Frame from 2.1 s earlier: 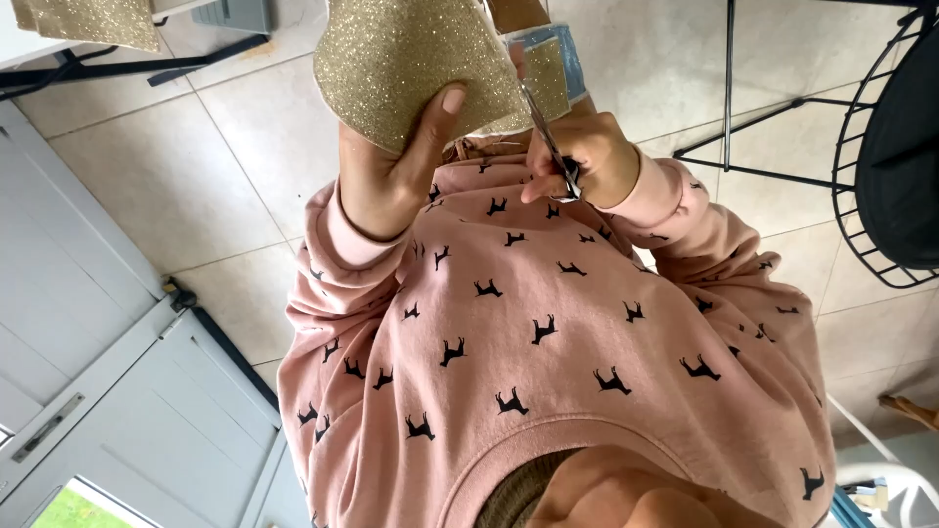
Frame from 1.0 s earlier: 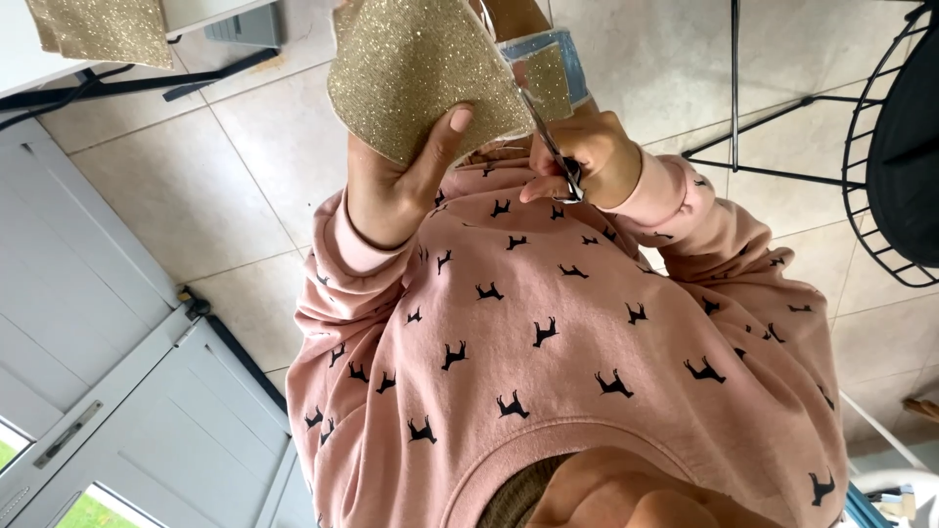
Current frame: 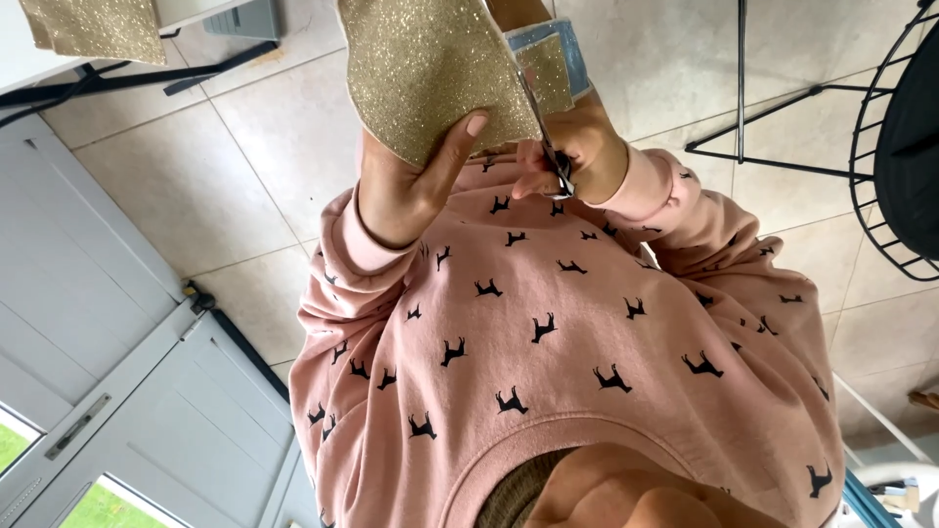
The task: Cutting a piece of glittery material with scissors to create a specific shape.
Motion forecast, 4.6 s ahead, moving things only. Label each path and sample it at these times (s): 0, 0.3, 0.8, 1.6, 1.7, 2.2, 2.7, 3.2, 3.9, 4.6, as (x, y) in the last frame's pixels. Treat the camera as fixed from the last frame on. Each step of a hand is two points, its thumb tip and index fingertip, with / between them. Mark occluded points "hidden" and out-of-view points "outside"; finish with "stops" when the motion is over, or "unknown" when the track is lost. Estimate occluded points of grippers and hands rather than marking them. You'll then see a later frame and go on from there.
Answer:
gold glitter fabric piece: (433, 73) (448, 78) (458, 89) (462, 88) (464, 89) (456, 100) (423, 64) (411, 71) (431, 77) (447, 77)
metal scissors: (543, 132) (541, 134) (542, 139) (552, 145) (551, 143) (541, 140) (538, 150) (536, 152) (542, 150) (544, 144)
left hand: (482, 119)/(471, 104) (489, 125)/(473, 116) (496, 142)/(481, 102) (495, 161)/(498, 136) (497, 165)/(497, 141) (473, 171)/(453, 65) (474, 114)/(469, 139) (479, 124)/(473, 136) (489, 132)/(485, 121) (494, 126)/(494, 130)
right hand: (516, 198)/(547, 179) (513, 194)/(543, 173) (512, 202)/(541, 183) (511, 218)/(549, 185) (512, 217)/(553, 181) (503, 184)/(541, 185) (501, 216)/(534, 185) (501, 212)/(533, 195) (505, 217)/(539, 191) (498, 206)/(535, 187)

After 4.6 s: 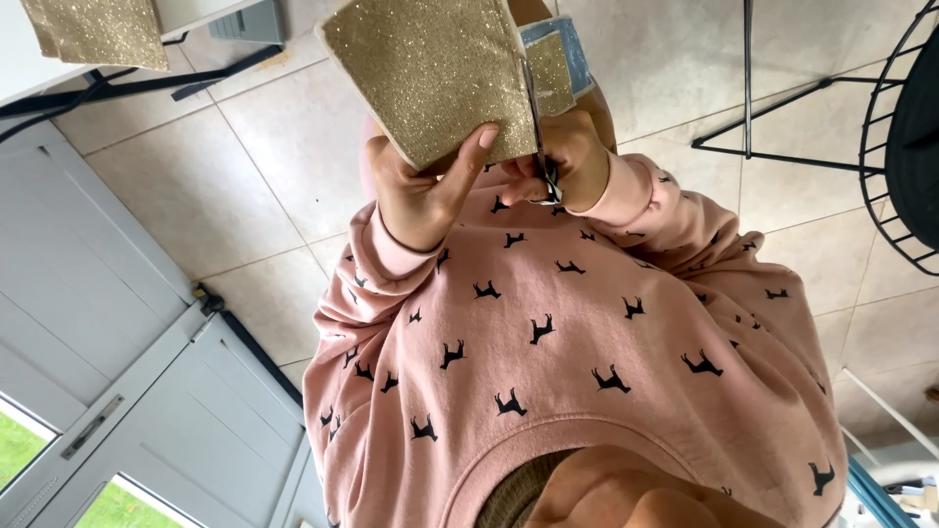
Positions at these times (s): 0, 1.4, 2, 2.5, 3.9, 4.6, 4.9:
gold glitter fabric piece: (437, 76) (463, 91) (467, 100) (467, 102) (483, 121) (484, 126) (485, 133)
left hand: (486, 125)/(486, 129) (482, 99)/(465, 60) (488, 112)/(461, 50) (489, 115)/(463, 56) (504, 133)/(485, 73) (503, 135)/(488, 84) (503, 139)/(488, 90)
right hand: (494, 205)/(532, 185) (486, 199)/(523, 181) (498, 213)/(522, 187) (488, 197)/(503, 173) (492, 194)/(519, 170) (492, 186)/(515, 172) (491, 192)/(505, 181)

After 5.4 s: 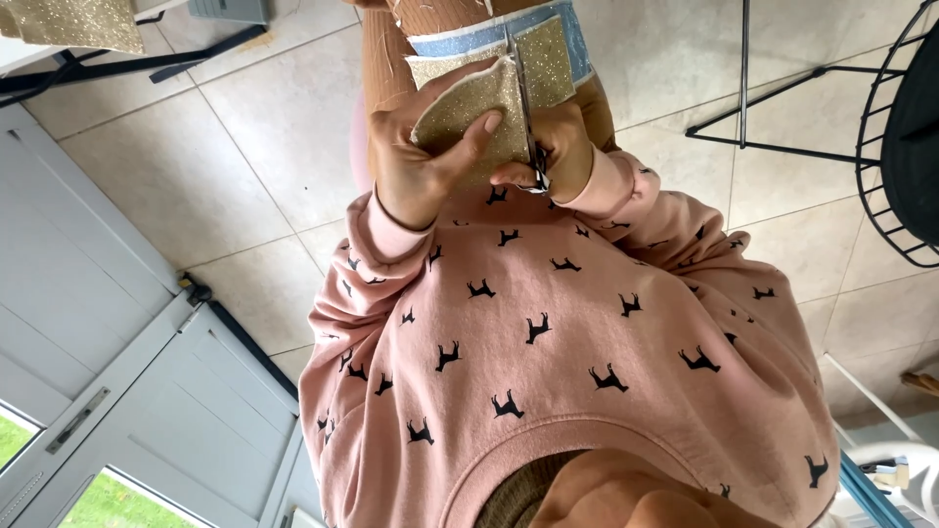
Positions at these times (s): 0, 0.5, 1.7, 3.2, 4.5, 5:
gold glitter fabric piece: (475, 111) (453, 107) (439, 136) (443, 139) (464, 146) (476, 152)
metal scissors: (528, 125) (561, 88) (535, 152) (535, 155) (534, 150) (533, 162)
left hand: (499, 124)/(480, 70) (477, 119)/(464, 69) (454, 99)/(409, 131) (460, 103)/(424, 132) (481, 110)/(472, 109) (486, 126)/(483, 112)
right hand: (488, 179)/(512, 166) (526, 129)/(508, 109) (533, 225)/(533, 199) (536, 225)/(539, 205) (518, 214)/(535, 185) (521, 218)/(543, 178)

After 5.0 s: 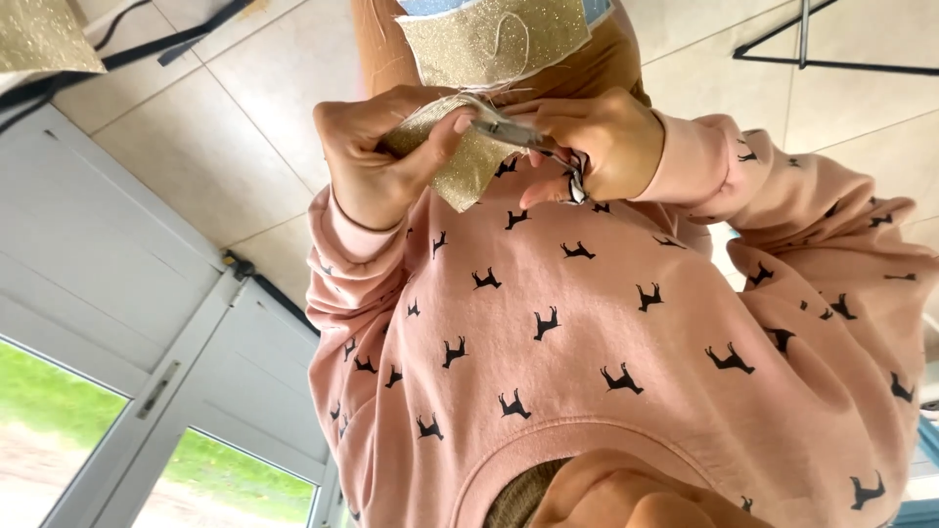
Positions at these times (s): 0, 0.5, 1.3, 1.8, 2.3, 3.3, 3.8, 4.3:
gold glitter fabric piece: (462, 150) (472, 152) (482, 163) (498, 177) (505, 182) (509, 184) stops
left hand: (469, 119)/(464, 104) (475, 128)/(461, 122) (483, 142)/(476, 128) (498, 157)/(491, 149) (512, 158)/(513, 140) (512, 162)/(516, 141) (523, 160)/(520, 144) (523, 157)/(527, 134)
right hand: (527, 207)/(548, 161) (535, 193)/(546, 144) (535, 195)/(542, 150) (547, 167)/(534, 148) (545, 155)/(539, 155) (528, 208)/(546, 149) (546, 155)/(540, 153) (539, 156)/(541, 157)

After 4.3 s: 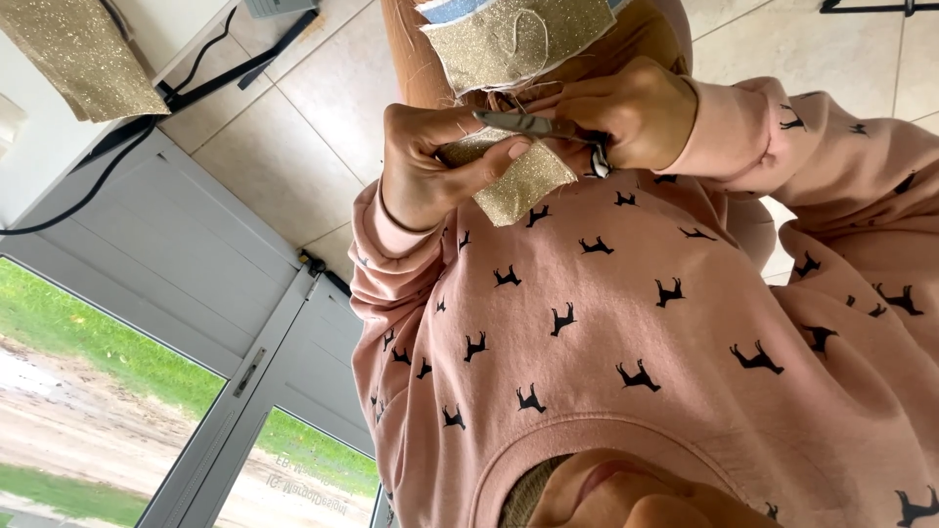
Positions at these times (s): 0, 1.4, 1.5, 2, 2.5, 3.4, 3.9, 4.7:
gold glitter fabric piece: (514, 173) (336, 112) (346, 100) (358, 91) (358, 93) (376, 100) (387, 103) (391, 101)
metal scissors: (550, 129) (567, 110) (554, 112) (550, 100) (554, 99) (544, 112) (551, 109) (560, 104)
left hand: (523, 148)/(521, 125) (387, 116)/(354, 84) (392, 109)/(382, 91) (420, 101)/(390, 91) (422, 109)/(394, 97) (435, 110)/(404, 94) (446, 115)/(407, 97) (455, 113)/(428, 109)
right hand: (553, 144)/(554, 145) (532, 189)/(528, 139) (535, 202)/(536, 151) (540, 200)/(539, 146) (536, 182)/(559, 158) (530, 217)/(548, 164) (528, 204)/(543, 158) (538, 174)/(551, 160)

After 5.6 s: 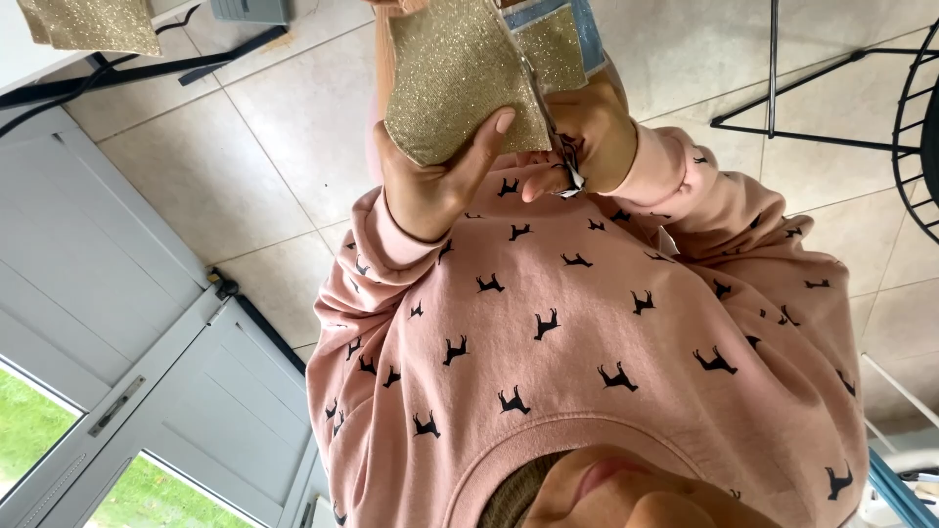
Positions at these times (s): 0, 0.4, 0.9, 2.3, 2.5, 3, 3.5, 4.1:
gold glitter fabric piece: (461, 81) (457, 81) (464, 86) (398, 65) (403, 66) (396, 67) (409, 76) (378, 74)
metal scissors: (552, 129) (551, 129) (550, 130) (544, 138) (543, 138) (543, 141) (540, 136) (531, 134)
left hand: (512, 116)/(495, 115) (510, 117)/(494, 126) (515, 126)/(503, 124) (456, 102)/(448, 103) (461, 103)/(452, 111) (457, 102)/(453, 105) (482, 128)/(441, 136) (480, 120)/(439, 99)
right hand: (520, 204)/(538, 161) (522, 205)/(532, 165) (515, 195)/(527, 166) (515, 203)/(560, 163) (514, 206)/(566, 160) (519, 214)/(532, 176) (505, 195)/(537, 169) (497, 187)/(539, 145)

